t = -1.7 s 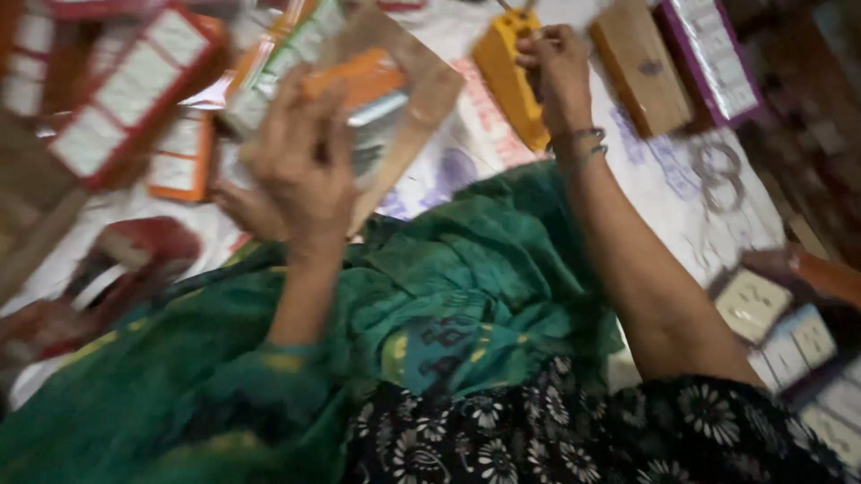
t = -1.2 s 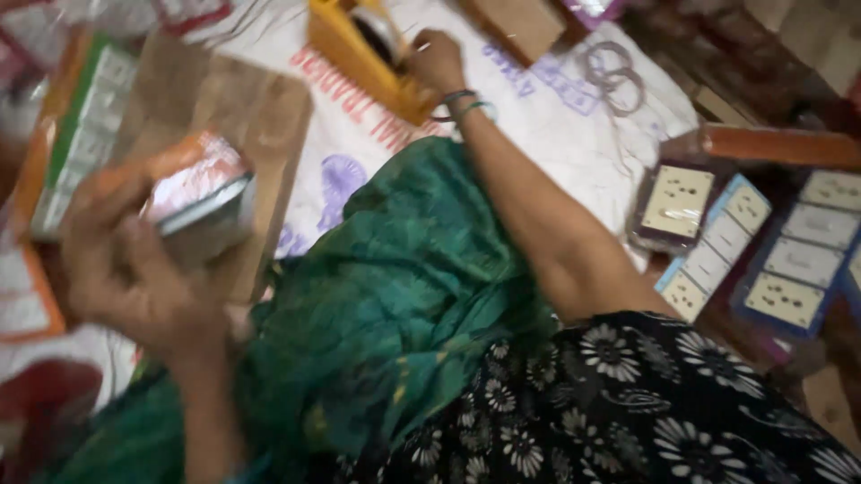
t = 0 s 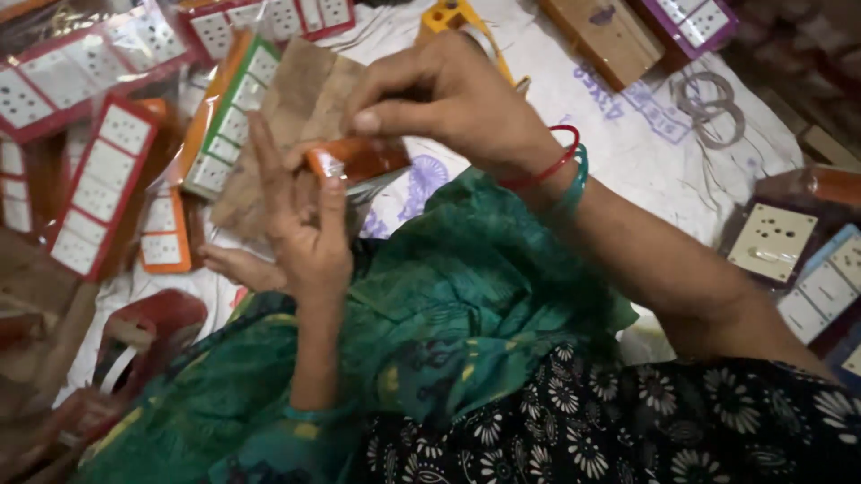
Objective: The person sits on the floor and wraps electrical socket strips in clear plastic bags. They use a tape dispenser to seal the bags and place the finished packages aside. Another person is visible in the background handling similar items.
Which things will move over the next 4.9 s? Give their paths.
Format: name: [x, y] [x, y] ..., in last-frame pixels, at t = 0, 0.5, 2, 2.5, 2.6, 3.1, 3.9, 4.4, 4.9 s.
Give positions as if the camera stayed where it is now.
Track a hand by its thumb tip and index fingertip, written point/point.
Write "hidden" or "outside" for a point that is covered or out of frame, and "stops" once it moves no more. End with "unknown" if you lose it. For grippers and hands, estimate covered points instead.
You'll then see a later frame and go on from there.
light blue socket strip with orange wooden sides in clear bag: [357, 172] [334, 168] [360, 206] [342, 194] [342, 194] [335, 194] [330, 191] [329, 185] [337, 194]
left hand: [336, 178]/[255, 129] [310, 175]/[296, 132] [319, 188]/[337, 171] [357, 210]/[322, 180] [360, 212]/[321, 163] [359, 196]/[354, 168] [360, 185]/[341, 137] [354, 177]/[338, 134] [382, 188]/[338, 136]
right hand: [367, 122]/[360, 121] [354, 142]/[373, 106] [395, 179]/[370, 198] unknown

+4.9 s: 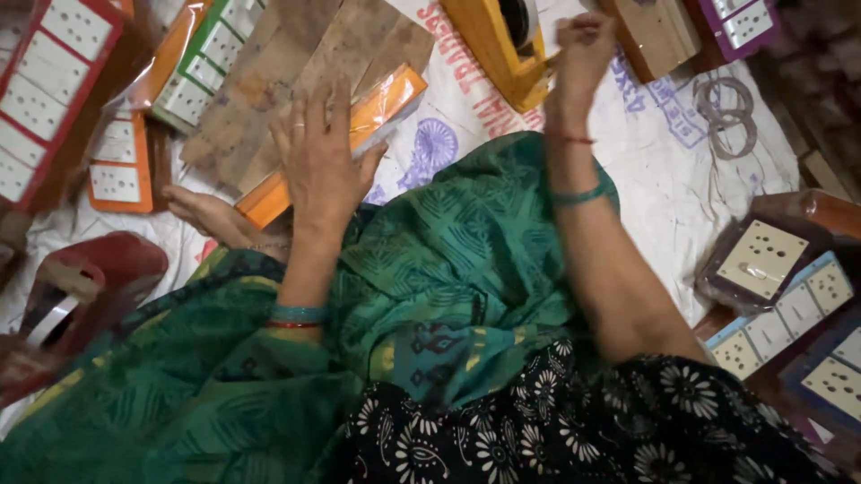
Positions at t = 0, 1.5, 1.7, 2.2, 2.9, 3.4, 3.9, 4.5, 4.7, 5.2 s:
light blue socket strip with orange wooden sides in clear bag: [334, 148] [304, 165] [306, 167] [300, 154] [331, 107] [335, 105] [339, 104] [354, 106] [351, 112] [346, 101]
left hand: [385, 149]/[345, 81] [372, 132]/[346, 84] [371, 132]/[385, 86] [363, 142]/[347, 68] [321, 170]/[307, 126] [325, 165]/[316, 121] [326, 168]/[316, 126] [342, 159]/[294, 119] [345, 161]/[327, 129] [323, 156]/[287, 112]
right hand: [563, 7]/outside [398, 105]/[398, 97] [400, 112]/[418, 101] [380, 119]/[407, 113] [534, 8]/[536, 7] [552, 45]/[545, 59] [521, 103]/[518, 108] [350, 131]/[365, 117] [358, 136]/[370, 120] [337, 148]/[350, 138]

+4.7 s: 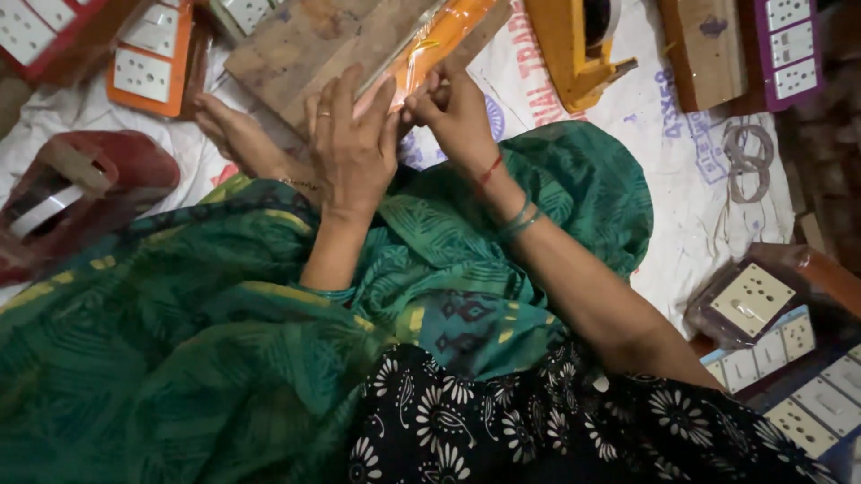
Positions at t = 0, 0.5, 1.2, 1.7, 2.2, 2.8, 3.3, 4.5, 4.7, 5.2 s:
light blue socket strip with orange wooden sides in clear bag: [410, 67] [420, 54] [450, 110] [394, 133] [398, 127] [398, 118] [386, 114] outside hidden hidden
left hand: [392, 116]/[384, 78] [367, 106]/[344, 50] [375, 156]/[350, 111] [353, 127]/[366, 125] [358, 131]/[358, 106] [366, 142]/[389, 141] [394, 136]/[383, 128] outside outside outside
right hand: [408, 95]/[425, 81] [381, 103]/[395, 96] [435, 114]/[423, 96] [408, 161]/[395, 108] [454, 97]/[403, 109] [469, 92]/[417, 97] [465, 80]/[411, 92] [470, 33]/[449, 56] [473, 26]/[450, 54] [467, 41]/[447, 65]

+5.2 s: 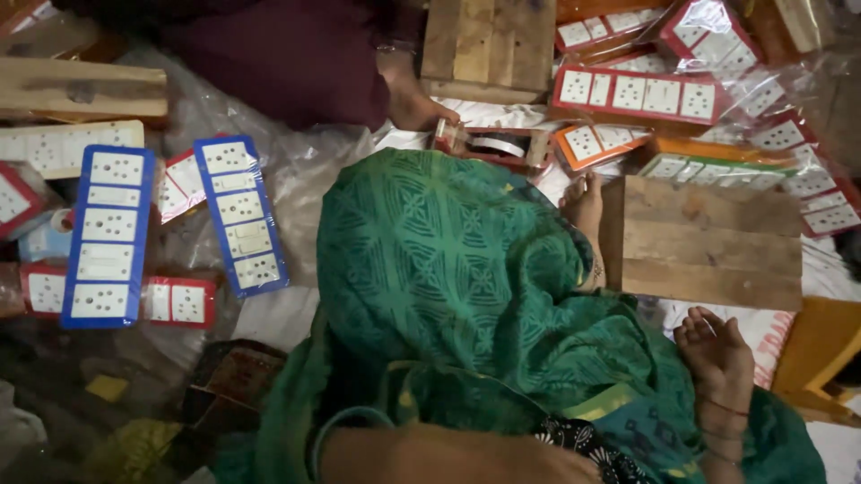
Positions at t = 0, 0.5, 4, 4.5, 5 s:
left hand: outside [459, 418]/[478, 403] [497, 296]/[516, 273] [513, 332]/[521, 323] [543, 312]/[559, 299]
right hand: [737, 311]/[703, 308] [701, 248]/[678, 252] outside [582, 296]/[580, 283] [603, 295]/[595, 294]

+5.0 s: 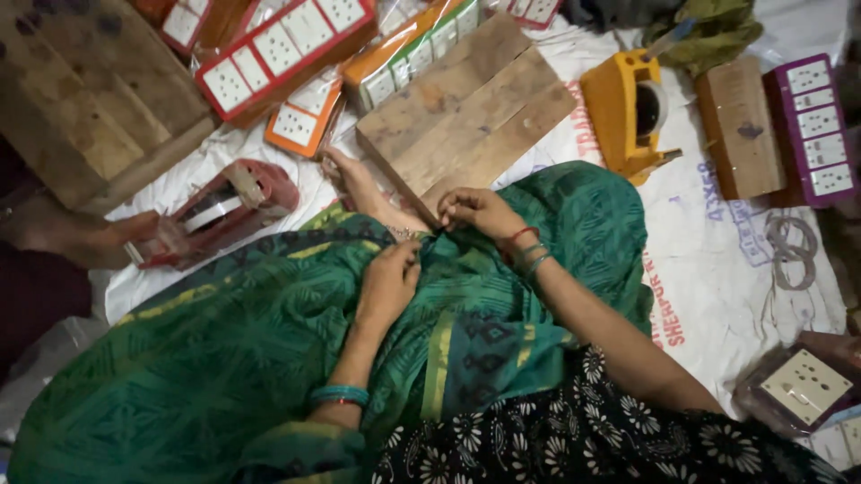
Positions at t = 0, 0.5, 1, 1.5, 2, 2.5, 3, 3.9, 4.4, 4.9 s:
green socket strip with orange wooden sides in clear bag: [414, 51] [414, 51] [414, 51] [414, 51] [414, 58] [393, 57] [416, 169] [440, 161] stops
left hand: [416, 266]/[418, 244] [415, 283]/[416, 259] [393, 230]/[389, 210] [350, 109]/[324, 86] [364, 110]/[332, 75] [312, 52]/[278, 24] [315, 183]/[277, 163] [367, 205]/[342, 171] [365, 210]/[338, 165] [371, 201]/[361, 169]
right hand: [445, 208]/[440, 212] [437, 210]/[433, 213] [431, 212]/[427, 216] [432, 220]/[428, 224] [423, 215]/[419, 223] [425, 206]/[419, 211] [450, 191]/[442, 198] [455, 191]/[447, 196] [456, 191]/[449, 196] [484, 161]/[478, 168]

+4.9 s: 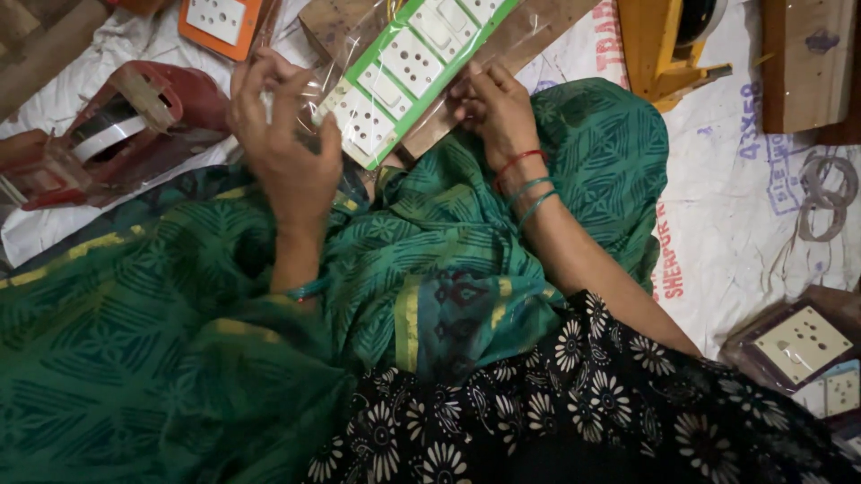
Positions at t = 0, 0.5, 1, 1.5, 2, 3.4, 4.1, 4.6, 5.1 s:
green socket strip with orange wooden sides in clear bag: [410, 67] [419, 61] [413, 63] [410, 61] [445, 86] [581, 74] [633, 109] [658, 157] [576, 220]
left hand: [327, 120]/[307, 76] [396, 164]/[325, 83] [255, 124]/[256, 123] [276, 126]/[274, 112] [430, 121]/[406, 58] [490, 151]/[484, 82] [513, 148]/[496, 91] [497, 139]/[495, 126] [491, 196]/[485, 190]
right hand: [475, 69]/[466, 78] [487, 79]/[486, 82] [488, 77]/[486, 81] [496, 32]/[495, 39] [493, 110]/[484, 116] [650, 56]/[667, 1] [751, 61]/[765, 39] [826, 89]/[822, 89] [776, 260]/[769, 241]

